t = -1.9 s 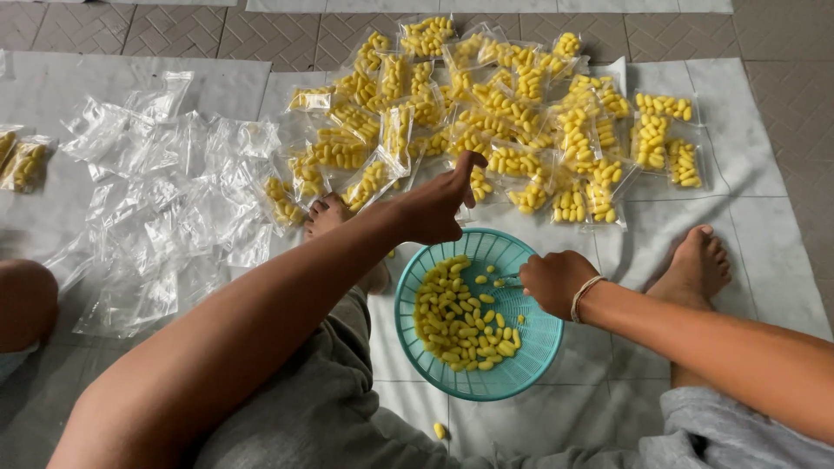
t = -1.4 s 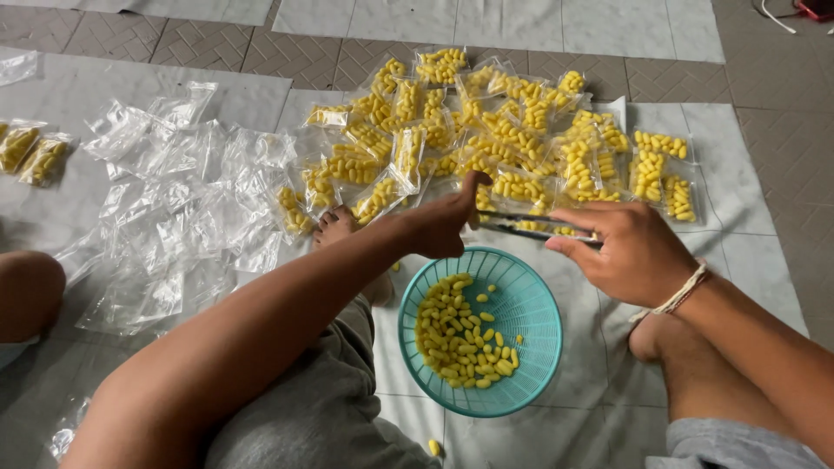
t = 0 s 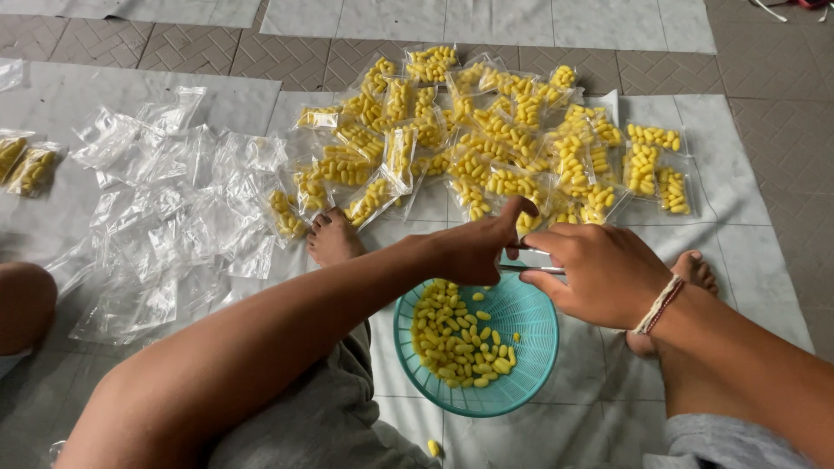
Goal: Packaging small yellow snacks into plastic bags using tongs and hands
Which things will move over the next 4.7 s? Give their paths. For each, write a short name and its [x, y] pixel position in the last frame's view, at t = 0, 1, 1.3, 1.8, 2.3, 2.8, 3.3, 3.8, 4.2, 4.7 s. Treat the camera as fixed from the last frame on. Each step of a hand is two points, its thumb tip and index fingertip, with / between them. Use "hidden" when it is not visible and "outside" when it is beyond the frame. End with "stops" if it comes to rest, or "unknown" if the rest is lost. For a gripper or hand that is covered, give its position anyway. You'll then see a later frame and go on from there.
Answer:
metal tongs: [532, 259] [509, 338] [518, 305] [603, 178] [559, 258] [560, 230] [509, 348] [516, 290] [535, 240] [543, 255]
clear plastic bag filled with yellow snacks: hidden [408, 267] [404, 264] [402, 258] [550, 237] [516, 236] [487, 236] [460, 236] [473, 239] [498, 258]
small yellow snack: hidden [500, 337] [497, 306] [530, 145] hidden hidden hidden hidden hidden hidden
left hand: [494, 274]/[532, 224] [456, 259]/[489, 203] [454, 267]/[487, 213] [456, 237]/[465, 171] [520, 278]/[564, 221] [472, 246]/[497, 195] [464, 247]/[492, 192] [448, 239]/[475, 182] [462, 256]/[497, 197] [489, 274]/[527, 222]
right hand: [529, 284]/[531, 252] [526, 344]/[540, 341] [532, 316]/[549, 302] [626, 202]/[631, 172] [554, 277]/[577, 266] [585, 250]/[587, 224] [521, 360]/[540, 352] [533, 297]/[538, 289] [551, 257]/[546, 229] [549, 278]/[550, 240]

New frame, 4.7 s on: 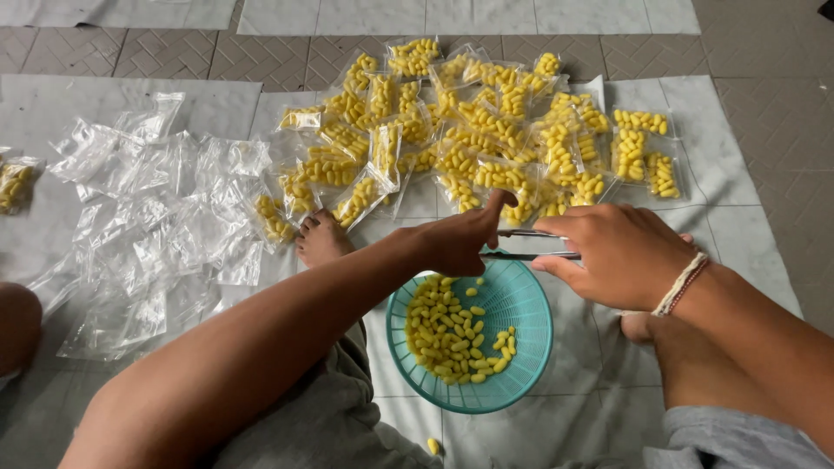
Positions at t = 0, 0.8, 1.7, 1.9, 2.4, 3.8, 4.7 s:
metal tongs: [532, 245] hidden [504, 225] [515, 240] [535, 251] [529, 228] [506, 303]
clear plastic bag filled with yellow snacks: [487, 250] hidden [459, 224] [493, 250] hidden [478, 224] [456, 225]
left hand: [479, 266]/[514, 211] [445, 244]/[476, 180] [440, 242]/[479, 176] [481, 264]/[530, 203] [436, 246]/[469, 187] [465, 249]/[496, 167] [444, 234]/[469, 206]
right hand: [538, 268]/[538, 229] [518, 338]/[526, 342] [536, 246]/[536, 210] [527, 256]/[528, 225] [556, 266]/[569, 253] [534, 247]/[534, 214] [520, 317]/[527, 298]

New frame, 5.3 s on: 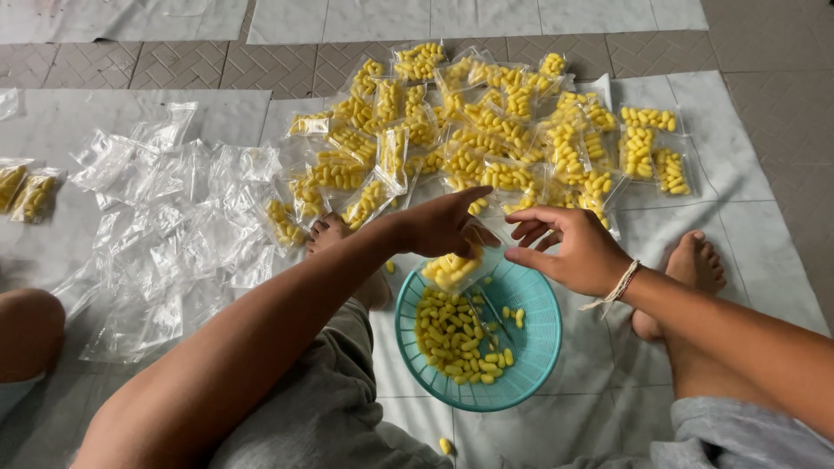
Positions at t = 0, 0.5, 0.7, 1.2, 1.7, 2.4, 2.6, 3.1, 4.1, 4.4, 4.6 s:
clear plastic bag filled with yellow snacks: [452, 267] [473, 273] [470, 272] [490, 273] [481, 275] [483, 285] [484, 282] [481, 275] [495, 225] stops
clear plastic zip bag: hidden hidden hidden hidden hidden hidden hidden hidden [207, 360] [207, 360] [212, 318]
left hand: [473, 256]/[495, 194] [497, 236]/[502, 234] [497, 232]/[501, 232] [502, 227]/[499, 224] [494, 230]/[490, 232] [503, 243]/[496, 241] [507, 247]/[503, 245] [512, 242]/[505, 241] [292, 292]/[241, 271] [260, 339]/[258, 307] [235, 332]/[222, 309]
right hand: [508, 255]/[507, 219] [520, 238]/[513, 236] [521, 235]/[518, 237] [525, 235]/[527, 240] [523, 237]/[526, 242] [520, 249]/[526, 255] [517, 251]/[523, 257] [518, 245]/[522, 252] [661, 284]/[661, 267] [701, 231]/[681, 247] [686, 231]/[671, 241]

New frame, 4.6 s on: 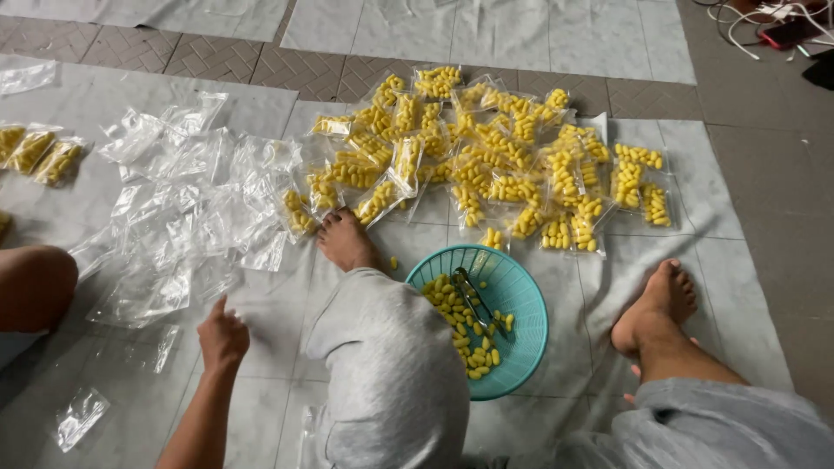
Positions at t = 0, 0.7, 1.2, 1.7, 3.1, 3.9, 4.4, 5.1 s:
metal tongs: [473, 300] [473, 300] [473, 300] [473, 300] [467, 296] [458, 283] [455, 280] [589, 148]
clear plastic zip bag: [219, 300] [736, 203] [680, 224] [667, 218] [542, 143] [530, 154] [505, 144] [473, 156]
left hand: [234, 318]/[225, 295] [650, 69]/[693, 84] [579, 215]/[665, 82] [623, 248]/[624, 168] [540, 175]/[525, 115] [519, 181]/[518, 124] [503, 174]/[497, 121] [481, 181]/[475, 124]
right hand: [665, 262]/[651, 271] [729, 229]/[789, 92] [702, 170]/[697, 178] [662, 175]/[646, 162] [477, 334]/[482, 327] [463, 293]/[466, 291] [460, 304]/[464, 277] [592, 74]/[604, 67]

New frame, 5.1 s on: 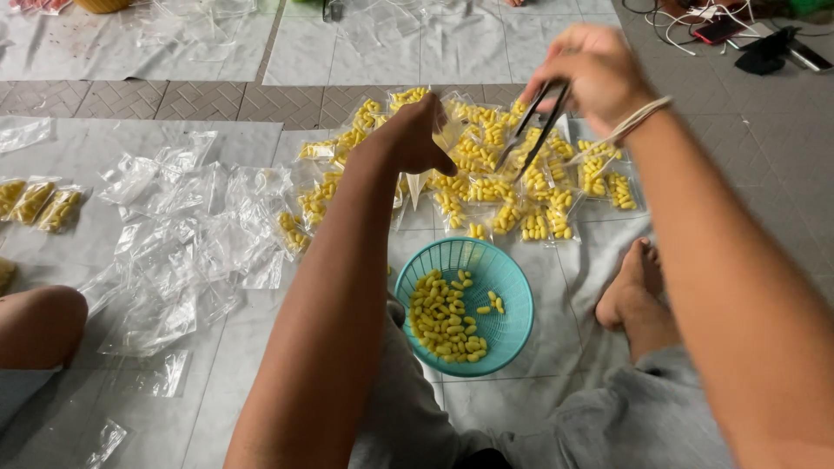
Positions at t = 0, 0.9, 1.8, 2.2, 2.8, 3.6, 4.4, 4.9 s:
metal tongs: [534, 128] [518, 144] [554, 194] [492, 307] [507, 315] [542, 208] [507, 328] [536, 213]
clear plastic zip bag: [440, 143] [491, 198] [475, 143] [483, 248] [472, 271] [445, 247] [460, 251] [441, 239]
small yellow snack: [483, 310] [483, 310] [483, 310] [483, 310] [483, 310] [483, 310] [483, 310] [490, 198]
left hand: [454, 172]/[444, 125] [530, 197]/[528, 162] [467, 179]/[468, 139] [469, 271]/[492, 226] [471, 287]/[481, 236] [451, 260]/[445, 228] [462, 274]/[464, 235] [447, 248]/[438, 223]
right hand: [536, 72]/[544, 66] [524, 73]/[477, 88] [547, 163]/[558, 165] [505, 297]/[505, 303] [523, 325]/[521, 303] [549, 224]/[554, 198] [521, 336]/[520, 318] [547, 230]/[546, 204]

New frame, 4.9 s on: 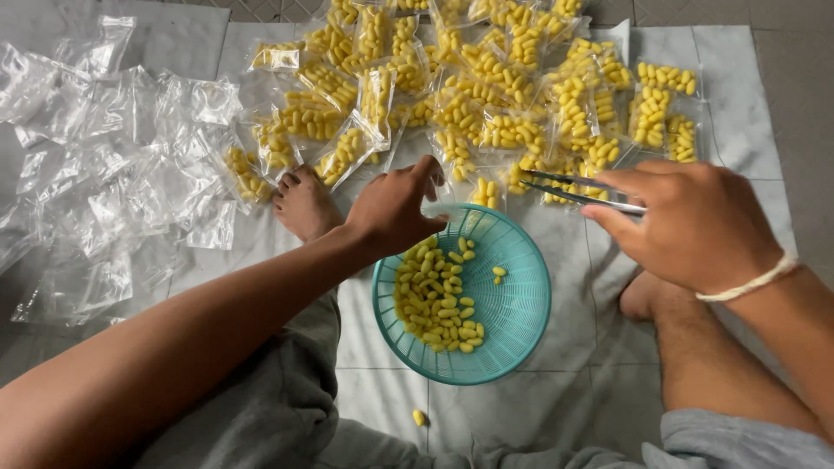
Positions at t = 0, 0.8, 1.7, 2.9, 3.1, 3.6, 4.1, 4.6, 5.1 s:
metal tongs: [580, 190] [495, 264] [536, 201] [479, 250] [496, 229] [521, 206] [501, 198] [487, 253] [496, 222]
clear plastic zip bag: [440, 208] [455, 215] [428, 199] [457, 221] [446, 212] [434, 199] [441, 205] [440, 212] [434, 206]
left hand: [447, 221]/[437, 185] [454, 234]/[457, 195] [438, 221]/[433, 181] [455, 238]/[462, 197] [442, 231]/[447, 191] [438, 228]/[440, 181] [447, 235]/[447, 179] [443, 231]/[445, 188] [433, 224]/[434, 181]
right hand: [592, 215]/[596, 176] [512, 283]/[521, 261] [545, 222]/[550, 188] [493, 266]/[500, 258] [511, 245]/[518, 236] [530, 232]/[536, 192] [528, 212]/[526, 204] [498, 270]/[513, 261] [513, 237]/[513, 220]

